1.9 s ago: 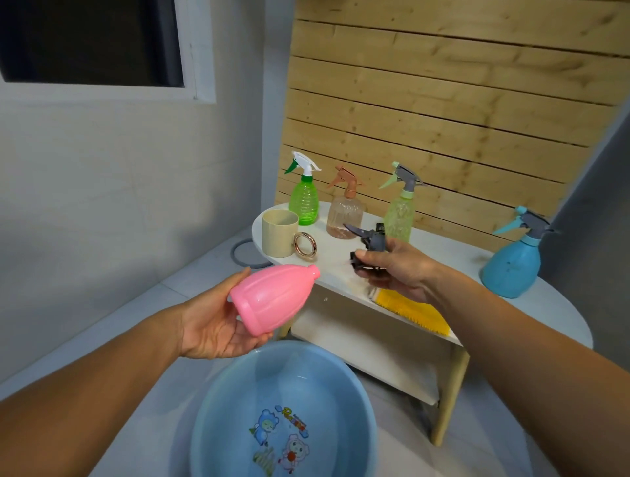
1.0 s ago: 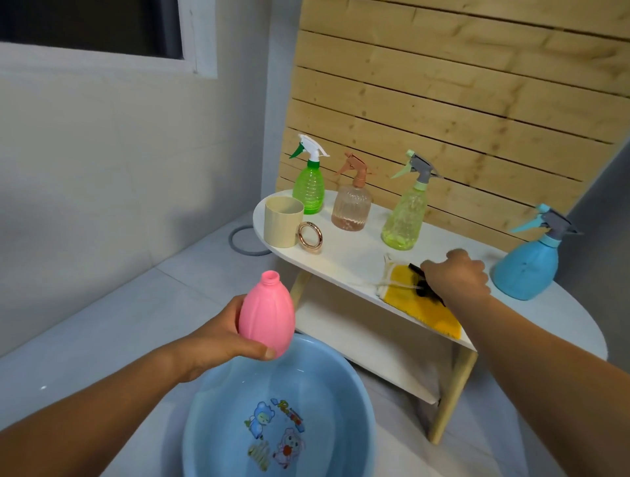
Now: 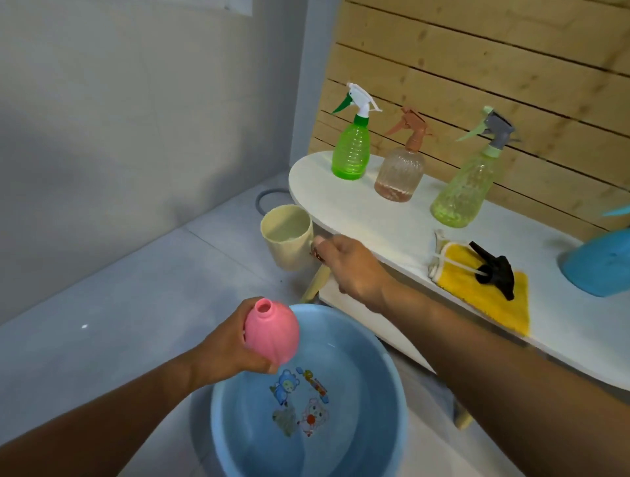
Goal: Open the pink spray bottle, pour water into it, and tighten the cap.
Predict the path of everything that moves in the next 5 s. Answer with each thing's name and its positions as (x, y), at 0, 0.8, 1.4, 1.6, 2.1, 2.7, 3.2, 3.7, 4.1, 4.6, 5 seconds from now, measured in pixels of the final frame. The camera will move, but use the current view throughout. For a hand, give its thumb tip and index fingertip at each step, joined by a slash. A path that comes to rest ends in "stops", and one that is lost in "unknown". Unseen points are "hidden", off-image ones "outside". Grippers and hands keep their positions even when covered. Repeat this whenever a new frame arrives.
pink spray bottle body: (272, 332) (270, 338) (259, 337) (262, 334) (277, 320) (298, 320) (300, 321) stops
cream mug with ring handle: (288, 237) (323, 357) (299, 347) (301, 332) (346, 288) (356, 255) (356, 254) (354, 259) (356, 256) (359, 252) (361, 250)
left hand: (276, 371)/(274, 305) (274, 371)/(271, 313) (261, 369)/(262, 312) (258, 369)/(265, 308) (271, 367)/(285, 288) (297, 365)/(306, 285) (304, 365)/(307, 288) (308, 364)/(312, 288) stops
right hand: (318, 234)/(324, 260) (333, 348)/(335, 353) (316, 338)/(318, 354) (326, 330)/(335, 340) (372, 267)/(396, 285) (388, 244)/(424, 270) (386, 247)/(416, 266) (379, 252)/(412, 272) stops

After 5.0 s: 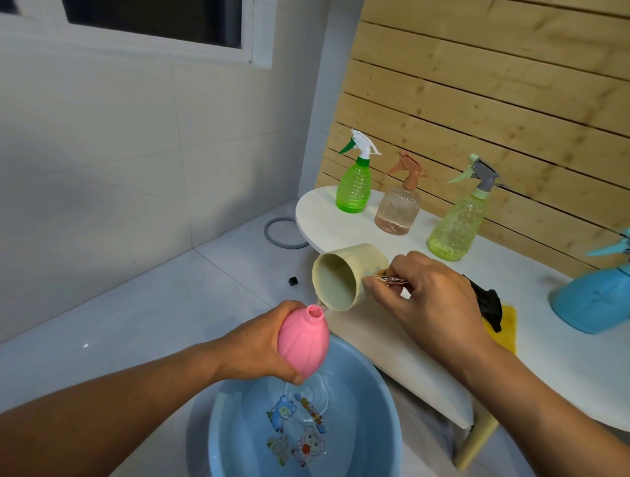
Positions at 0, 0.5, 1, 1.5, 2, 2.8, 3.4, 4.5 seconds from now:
pink spray bottle body: (303, 341) (304, 341) (304, 342) (296, 343) (279, 338) (264, 330) (257, 334) (300, 353)
cream mug with ring handle: (349, 276) (348, 273) (345, 267) (338, 278) (325, 358) (297, 387) (320, 340) (340, 305)
left hand: (306, 384)/(312, 311) (306, 384)/(311, 311) (307, 385)/(312, 311) (296, 379)/(303, 311) (283, 374)/(279, 310) (267, 362)/(266, 302) (264, 372)/(259, 304) (304, 398)/(308, 319)
right hand: (370, 281)/(401, 295) (366, 281)/(395, 294) (364, 281)/(386, 290) (358, 288)/(383, 306) (344, 348)/(347, 366) (313, 382)/(312, 395) (344, 333)/(360, 353) (373, 305)/(399, 328)

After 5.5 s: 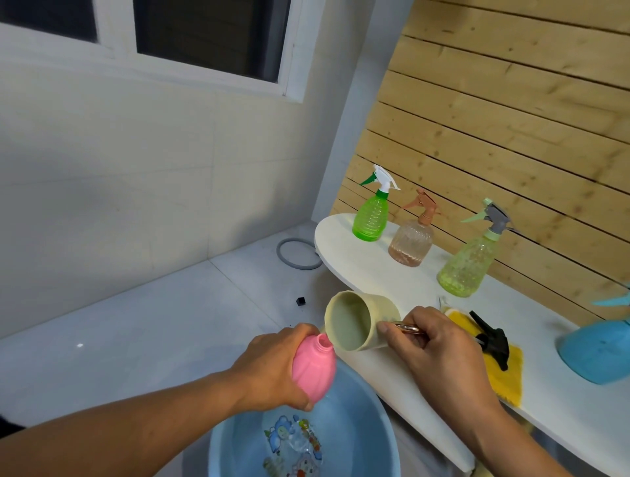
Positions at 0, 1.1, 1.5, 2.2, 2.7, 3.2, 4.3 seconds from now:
pink spray bottle body: (314, 367) (315, 369) (314, 368) (315, 368) (315, 368) (308, 370) (294, 344)
cream mug with ring handle: (360, 321) (360, 315) (360, 314) (360, 309) (358, 306) (352, 312) (322, 413)
left hand: (314, 411)/(322, 335) (316, 413)/(322, 334) (316, 412)/(321, 334) (319, 413)/(322, 335) (318, 413)/(322, 334) (306, 408)/(313, 339) (298, 377)/(296, 317)
right hand: (384, 325)/(408, 347) (380, 323)/(402, 341) (379, 325)/(402, 342) (376, 327)/(402, 344) (373, 327)/(390, 337) (377, 317)/(396, 343) (325, 431)/(324, 430)

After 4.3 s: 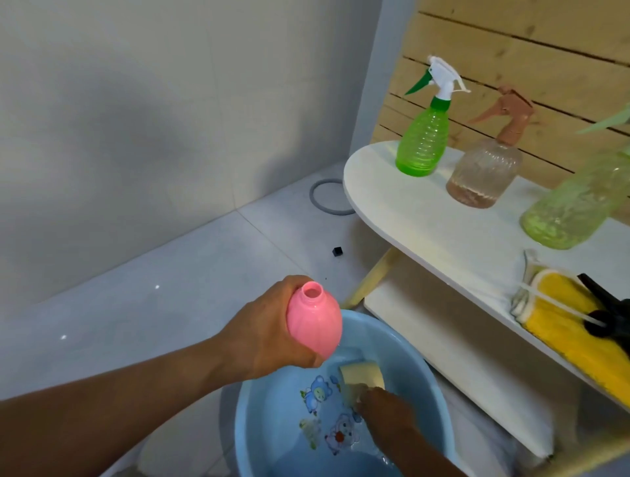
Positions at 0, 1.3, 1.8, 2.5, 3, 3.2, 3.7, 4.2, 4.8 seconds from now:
pink spray bottle body: (315, 322) (323, 344) (332, 343) (337, 345) stops
cream mug with ring handle: (361, 380) (391, 294) (385, 287) (392, 290) (393, 290) (394, 289) (395, 287) (395, 282) (396, 276)
left hand: (320, 364)/(317, 286) (328, 403)/(327, 305) (340, 401)/(341, 304) (343, 400)/(343, 302) (343, 400)/(343, 302) (344, 403)/(344, 301) (344, 403)/(344, 303) (345, 403)/(345, 304) (348, 407)/(346, 305)
right hand: (365, 400)/(364, 396) (445, 290)/(477, 326) (439, 294)/(490, 333) (439, 297)/(478, 324) (436, 300)/(476, 335) (435, 302)/(474, 334) (434, 301)/(469, 326) (430, 306)/(468, 328) (426, 311)/(452, 319)

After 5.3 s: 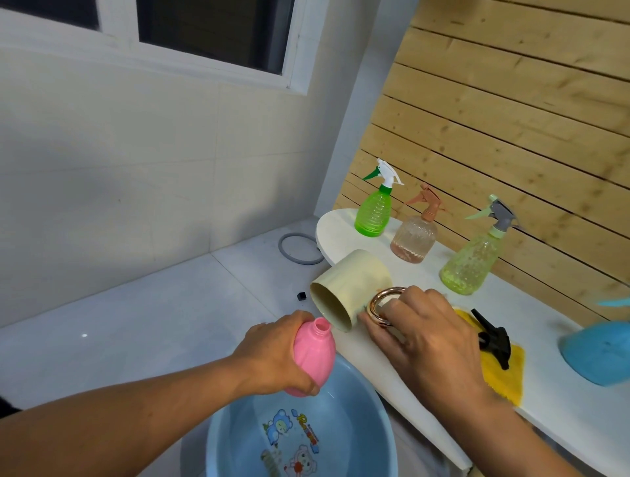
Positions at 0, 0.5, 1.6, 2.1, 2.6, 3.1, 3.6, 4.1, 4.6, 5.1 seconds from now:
pink spray bottle body: (314, 353) (299, 349) (291, 335) (286, 342) (283, 359) (302, 352) (305, 351) stops
cream mug with ring handle: (351, 287) (336, 317) (310, 392) (308, 362) (336, 311) (340, 294) (345, 295) (348, 295) (351, 291) (351, 286)
left hand: (320, 394)/(319, 321) (300, 382)/(300, 319) (295, 369)/(295, 310) (290, 377)/(289, 317) (286, 398)/(287, 332) (310, 391)/(305, 321) (314, 390)/(309, 320) stops
right hand: (367, 314)/(384, 319) (360, 307)/(370, 333) (304, 399)/(303, 405) (323, 358)/(322, 379) (363, 313)/(372, 333) (375, 297)/(398, 322) (375, 297)/(399, 322) (373, 297)/(389, 316) (374, 296)/(387, 311) (372, 297)/(384, 308)

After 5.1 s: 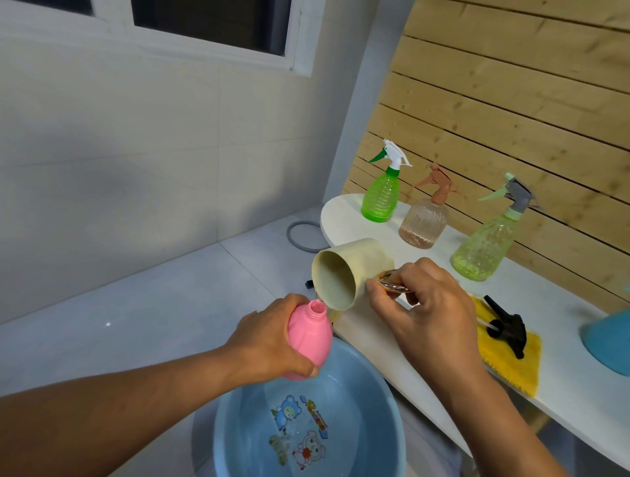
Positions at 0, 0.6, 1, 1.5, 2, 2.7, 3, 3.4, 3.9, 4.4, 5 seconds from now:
pink spray bottle body: (310, 336) (311, 337) (309, 336) (291, 333) (297, 330) (279, 335) (276, 352) (286, 352) (302, 344) (304, 341) (306, 341)
cream mug with ring handle: (351, 272) (351, 265) (344, 270) (332, 345) (332, 388) (298, 380) (315, 343) (336, 297) (337, 289) (342, 289) (345, 286)
left hand: (318, 376)/(312, 305) (319, 377)/(314, 304) (317, 374)/(312, 305) (295, 367)/(290, 309) (303, 367)/(299, 306) (284, 371)/(281, 311) (279, 391)/(279, 326) (290, 390)/(287, 325) (307, 381)/(303, 314) (311, 378)/(306, 311) (312, 377)/(306, 310)
right hand: (373, 283)/(386, 295) (370, 282)/(383, 293) (364, 286)/(378, 300) (346, 333)/(354, 356) (337, 393)/(334, 392) (315, 368)/(314, 385) (337, 338)/(350, 357) (368, 293)/(390, 319) (371, 288)/(395, 311) stops

